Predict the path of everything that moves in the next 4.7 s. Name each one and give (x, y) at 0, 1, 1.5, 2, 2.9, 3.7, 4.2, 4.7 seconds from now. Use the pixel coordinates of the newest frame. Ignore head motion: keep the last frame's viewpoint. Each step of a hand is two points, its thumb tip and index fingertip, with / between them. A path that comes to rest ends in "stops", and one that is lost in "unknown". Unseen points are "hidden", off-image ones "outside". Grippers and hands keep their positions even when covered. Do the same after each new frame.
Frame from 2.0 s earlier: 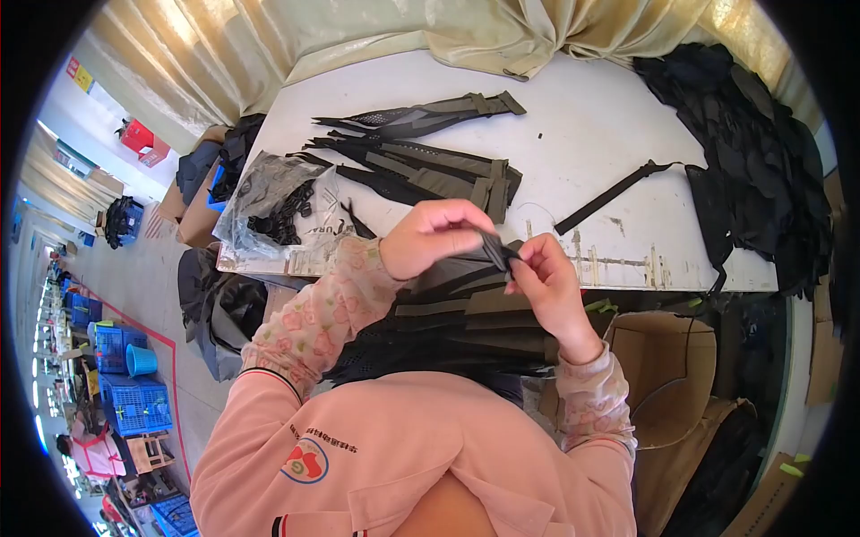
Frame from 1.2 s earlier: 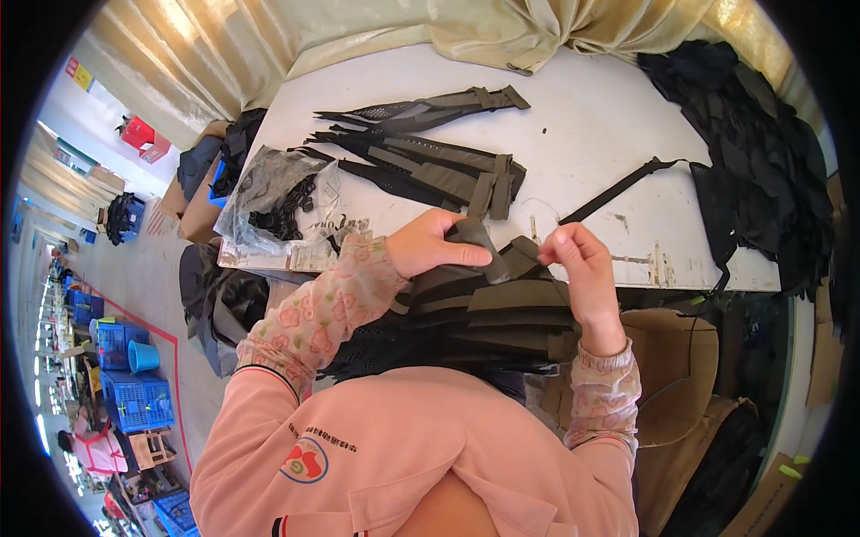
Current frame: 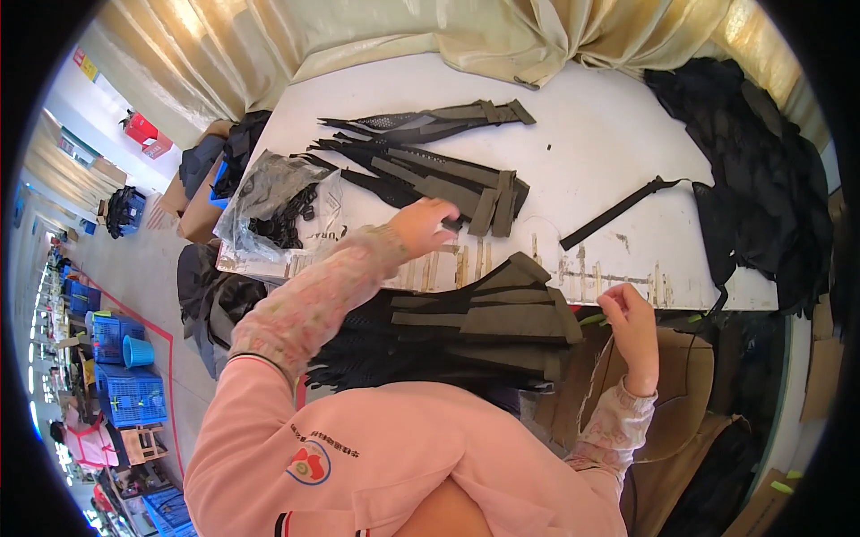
black and olive mesh strap: (398, 196) (432, 265) (427, 274) (437, 265) (434, 302) (432, 328) stops
black and olive mesh strap: hidden (408, 201) (408, 201) (408, 201) (408, 201) (408, 201) (399, 211) (402, 279)
left hand: (453, 238)/(457, 216) (507, 265)/(493, 253) (502, 285)/(493, 272) (504, 289)/(502, 277) (494, 272)/(497, 262) (402, 286)/(401, 268) (448, 236)/(461, 218) (490, 269)/(497, 254)
right hand: (604, 301)/(610, 301) (536, 274)/(535, 247) (523, 258)/(532, 261) (524, 264)/(520, 280) (541, 260)/(545, 252) (590, 304)/(598, 296) (523, 317)/(532, 299) (510, 273)/(514, 243)

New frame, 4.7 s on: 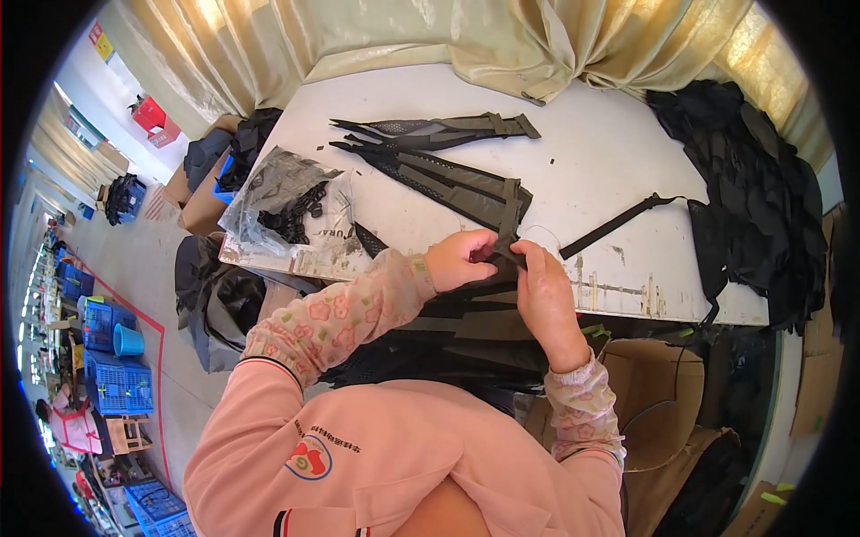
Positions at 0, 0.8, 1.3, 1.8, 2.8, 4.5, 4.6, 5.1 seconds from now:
black and olive mesh strap: (417, 273) (419, 268) (426, 265) (429, 304) stops
pink floral sleeve cover: (339, 314) (339, 314) (339, 314) (339, 314) (339, 314) (623, 510) (627, 513) outside
left hand: (494, 271)/(502, 258) (497, 294)/(488, 282) (493, 262)/(503, 257) (498, 280)/(500, 267) (461, 257)/(457, 251) (511, 464)/(519, 456) (510, 464)/(518, 456) (512, 456)/(515, 452)
right hand: (514, 275)/(519, 247) (531, 263)/(540, 275) (515, 297)/(510, 297) (527, 270)/(533, 262) (524, 315)/(534, 308) (639, 536)/(636, 533) outside outside

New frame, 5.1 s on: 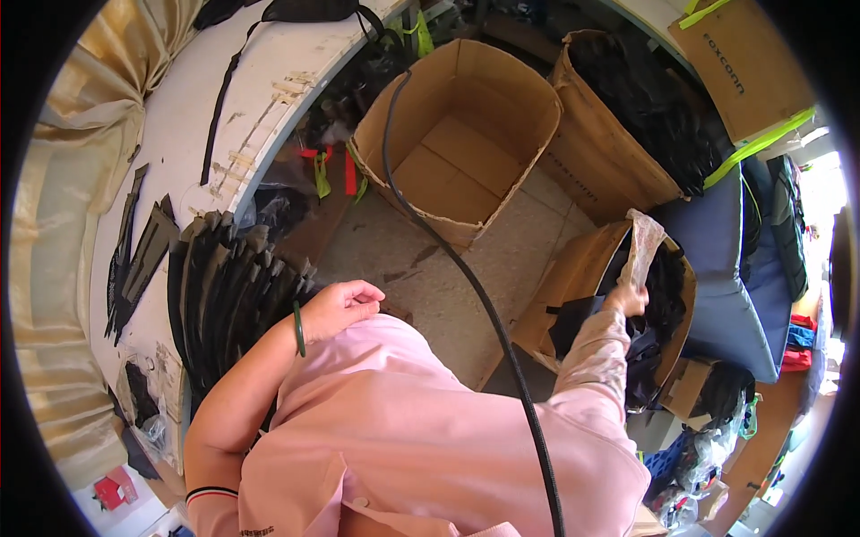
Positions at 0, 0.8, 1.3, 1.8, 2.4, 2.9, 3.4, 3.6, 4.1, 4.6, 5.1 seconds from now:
pink floral sleeve cover: (597, 352) (597, 352) (283, 254) (204, 271) (561, 205) (650, 253) (622, 261) (622, 261) hidden hidden hidden
black and olive mesh strap: hidden hidden hidden hidden hidden hidden hidden (137, 272) (153, 271) (133, 298) (178, 330)
left hand: (381, 307)/(387, 300) (326, 245)/(303, 247) (172, 154)/(166, 167) (104, 225)/(108, 229) (183, 281)/(171, 264) (192, 283)/(191, 271) (255, 302)/(225, 271) (254, 297)/(226, 270) (218, 288)/(219, 271) (157, 246)/(153, 242) (180, 256)/(177, 261)
right hand: (643, 295)/(645, 298) (252, 155)/(253, 153) (193, 197)/(187, 196) (263, 272)/(247, 277) (606, 189)/(593, 176) (672, 286)/(667, 278) (515, 253)/(507, 243) (345, 265)/(326, 267) (180, 214)/(185, 192) (163, 235)/(160, 225) (183, 245)/(166, 242)

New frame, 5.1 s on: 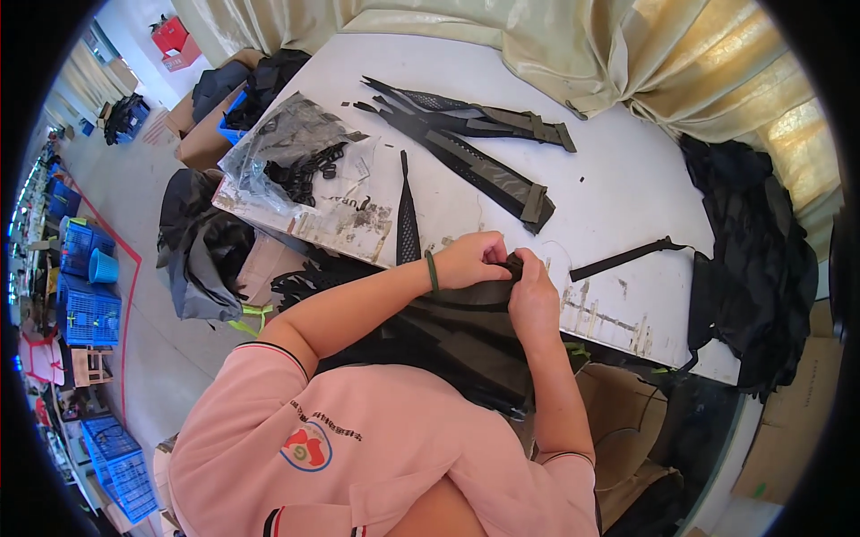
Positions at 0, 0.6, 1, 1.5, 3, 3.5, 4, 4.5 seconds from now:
black and olive mesh strap: (427, 289) (413, 286) (418, 288) (428, 299) (430, 291) (459, 309) (432, 325) (432, 325)
black and olive mesh strap: (470, 172) (470, 172) (470, 172) (470, 172) (470, 172) (470, 172) (468, 170) (348, 234)
left hand: (508, 274)/(499, 264) (488, 302)/(485, 287) (488, 302)/(486, 291) (480, 267)/(492, 264) (496, 277)/(482, 281) (393, 302)/(380, 288) (399, 308)/(387, 293) (505, 274)/(512, 232)
right hand: (519, 277)/(523, 254) (510, 274)/(515, 277) (506, 279)/(500, 289) (505, 297)/(502, 292) (508, 291)/(511, 276) (583, 325)/(587, 327) (527, 205)/(541, 214) (556, 276)/(569, 276)

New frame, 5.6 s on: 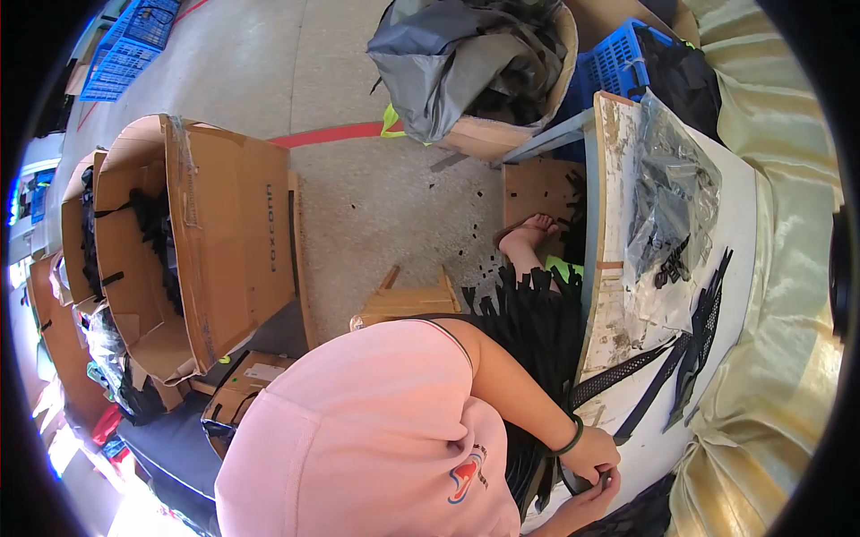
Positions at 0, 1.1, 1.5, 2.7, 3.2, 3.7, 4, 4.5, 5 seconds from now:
black and olive mesh strap: (578, 396) (596, 429) (600, 472) (549, 448) (539, 423) stops
black and olive mesh strap: (654, 389) (654, 389) (654, 389) (654, 389) (655, 389) (619, 444) (609, 441) (591, 434) (592, 432)
left hand: (593, 484)/(596, 472) (583, 489)/(591, 487) (597, 484)/(596, 494) (551, 434)/(560, 416) (550, 420)/(564, 403) (613, 466)/(618, 463) (606, 465)/(607, 456) (578, 481)/(591, 472) (577, 490)/(585, 482)
right hand: (607, 481)/(615, 472) (587, 499)/(589, 492) (569, 513)/(571, 507) (531, 529)/(531, 531) (606, 427)/(618, 428) (602, 475)/(618, 479) (601, 476)/(619, 476) (596, 478)/(598, 477) (597, 492)/(588, 489)

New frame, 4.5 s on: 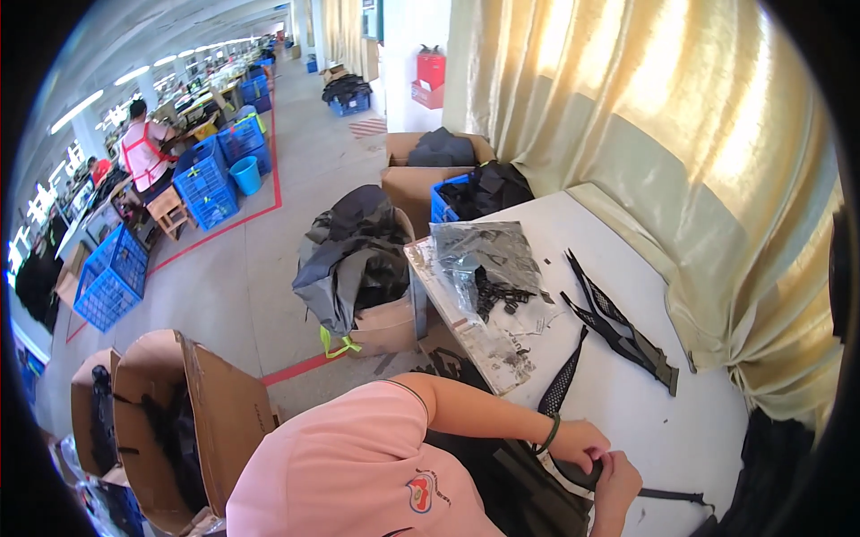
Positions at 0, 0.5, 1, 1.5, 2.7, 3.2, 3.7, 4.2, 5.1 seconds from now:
black and olive mesh strap: (548, 430) (544, 426) (557, 447) (536, 448) (514, 477) stops
bunch of black and olive mesh straps: (621, 332) (621, 332) (621, 332) (621, 332) (621, 332) (625, 339) (611, 415) (635, 430) (635, 430)
black and olive mesh strap: hidden hidden hidden hidden hidden hidden hidden (609, 449) (563, 454)
left hand: (586, 474)/(588, 457) (590, 478)/(590, 468) (610, 435)/(614, 439) (592, 461)/(587, 459) (594, 381)/(604, 368) (605, 360)/(614, 331) (572, 426)/(590, 400) (619, 449)/(624, 441) (600, 467)/(603, 461)
right hand: (607, 462)/(611, 460) (612, 466)/(606, 473) (610, 467)/(605, 465) (614, 473)/(620, 472) (609, 465)/(626, 451) (569, 458)/(603, 436) (619, 450)/(634, 454) (631, 456)/(642, 448) (622, 468)/(615, 469)

